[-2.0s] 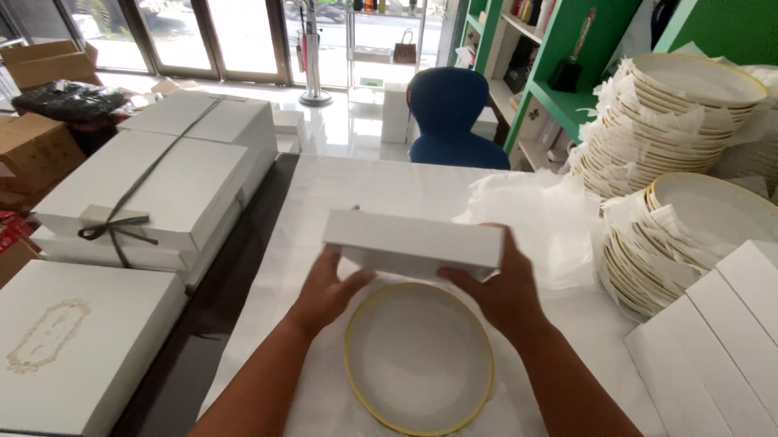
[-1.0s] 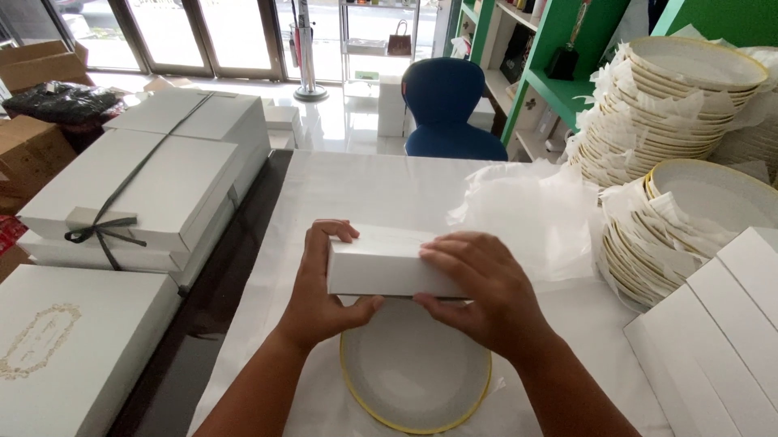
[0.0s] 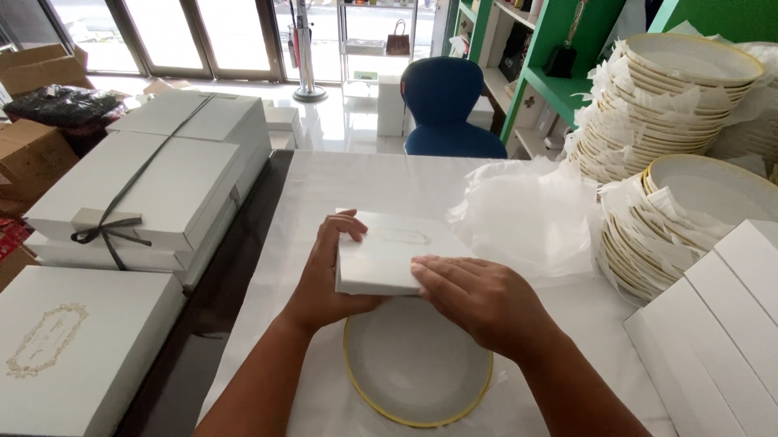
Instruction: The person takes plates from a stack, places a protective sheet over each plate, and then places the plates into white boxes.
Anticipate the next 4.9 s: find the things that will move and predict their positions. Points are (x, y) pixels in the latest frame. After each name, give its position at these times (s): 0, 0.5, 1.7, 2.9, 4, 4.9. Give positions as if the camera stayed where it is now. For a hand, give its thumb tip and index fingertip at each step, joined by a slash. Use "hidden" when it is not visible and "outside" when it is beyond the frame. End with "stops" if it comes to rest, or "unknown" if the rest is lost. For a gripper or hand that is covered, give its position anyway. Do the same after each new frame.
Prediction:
white cardboard box: (399, 255) (395, 248) (408, 247) (405, 243) (413, 245) (398, 214)
left hand: (391, 296)/(358, 240) (377, 259)/(376, 254) (347, 234)/(358, 261) (332, 231)/(350, 235) (347, 262)/(347, 269) (350, 263)/(363, 219)
right hand: (422, 296)/(410, 273) (418, 299)/(419, 261) (435, 252)/(468, 222) (466, 234)/(460, 233) (498, 221)/(485, 225) (494, 284)/(530, 311)

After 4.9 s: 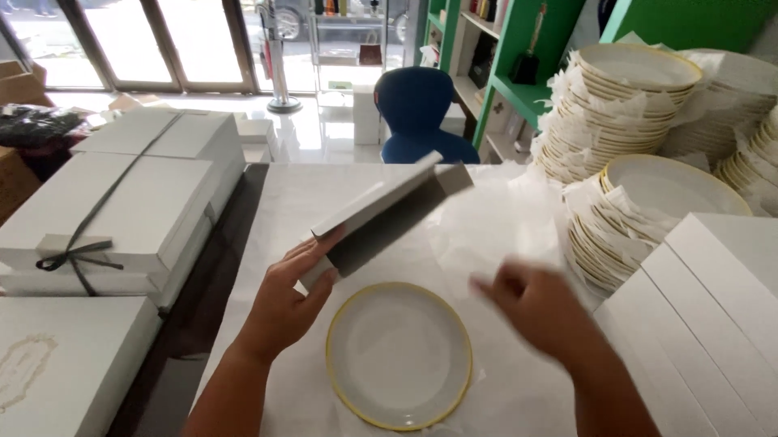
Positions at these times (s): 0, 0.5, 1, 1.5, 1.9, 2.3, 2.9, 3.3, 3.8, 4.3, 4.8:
white cardboard box: (377, 222) (366, 216) (369, 221) (377, 235) (403, 242) (457, 275) (453, 254) (423, 228) (377, 218) (387, 258) (385, 271)
yellow-rimmed plate with protective sheet: (399, 354) (422, 346) (428, 330) (467, 317) (481, 305) hidden hidden hidden (379, 205) (385, 228) (386, 251)
left hand: (332, 273)/(343, 229) (338, 267)/(345, 227) (340, 270)/(353, 232) (353, 292)/(368, 264) (404, 336)/(419, 304) (451, 395)/(475, 354) (411, 309)/(412, 262) (396, 285)/(384, 243) (364, 262)/(319, 212) (356, 284)/(331, 236) (334, 279)/(308, 237)
right hand: (472, 285)/(507, 309) (486, 338)/(469, 330) (482, 355)/(478, 344) (526, 350)/(536, 359) (524, 331)/(531, 336) (521, 310)/(508, 296) (482, 247)/(480, 235) (424, 217)/(421, 215) (411, 206)/(431, 198) (411, 256)/(438, 229) (427, 271)/(460, 230)

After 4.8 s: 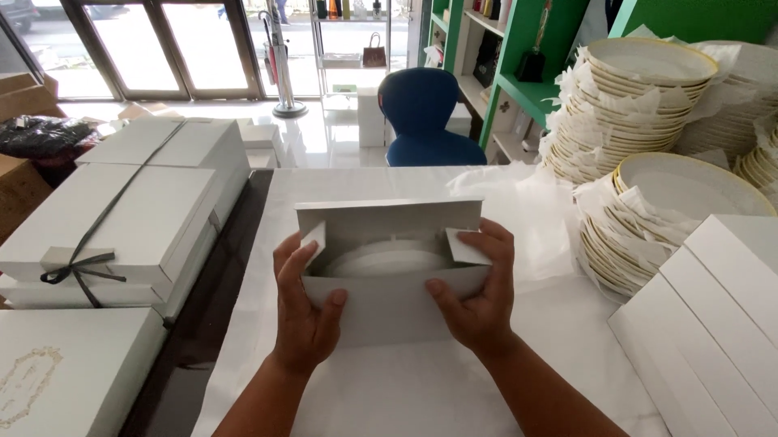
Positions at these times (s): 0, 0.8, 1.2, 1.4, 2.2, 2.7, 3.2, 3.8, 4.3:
white cardboard box: (389, 282) (391, 293) (392, 295) (393, 300) (397, 305) (391, 305) (390, 307) (386, 304) (384, 303)
yellow-rimmed plate with protective sheet: (389, 261) (394, 269) (396, 273) (397, 284) hidden hidden hidden hidden hidden
left hand: (337, 290)/(309, 247) (326, 290)/(317, 272) (316, 289)/(288, 235) (292, 285)/(295, 261) (291, 297)/(292, 286) (291, 296)/(291, 287) (292, 302)/(297, 283) (284, 284)/(297, 274) (293, 288)/(302, 279)
right hand: (433, 281)/(466, 238) (438, 283)/(494, 223) (461, 274)/(493, 232) (488, 261)/(495, 248) (496, 268)/(495, 267) (500, 268)/(494, 266) (473, 294)/(478, 264) (451, 290)/(460, 261) (455, 282)/(460, 262)

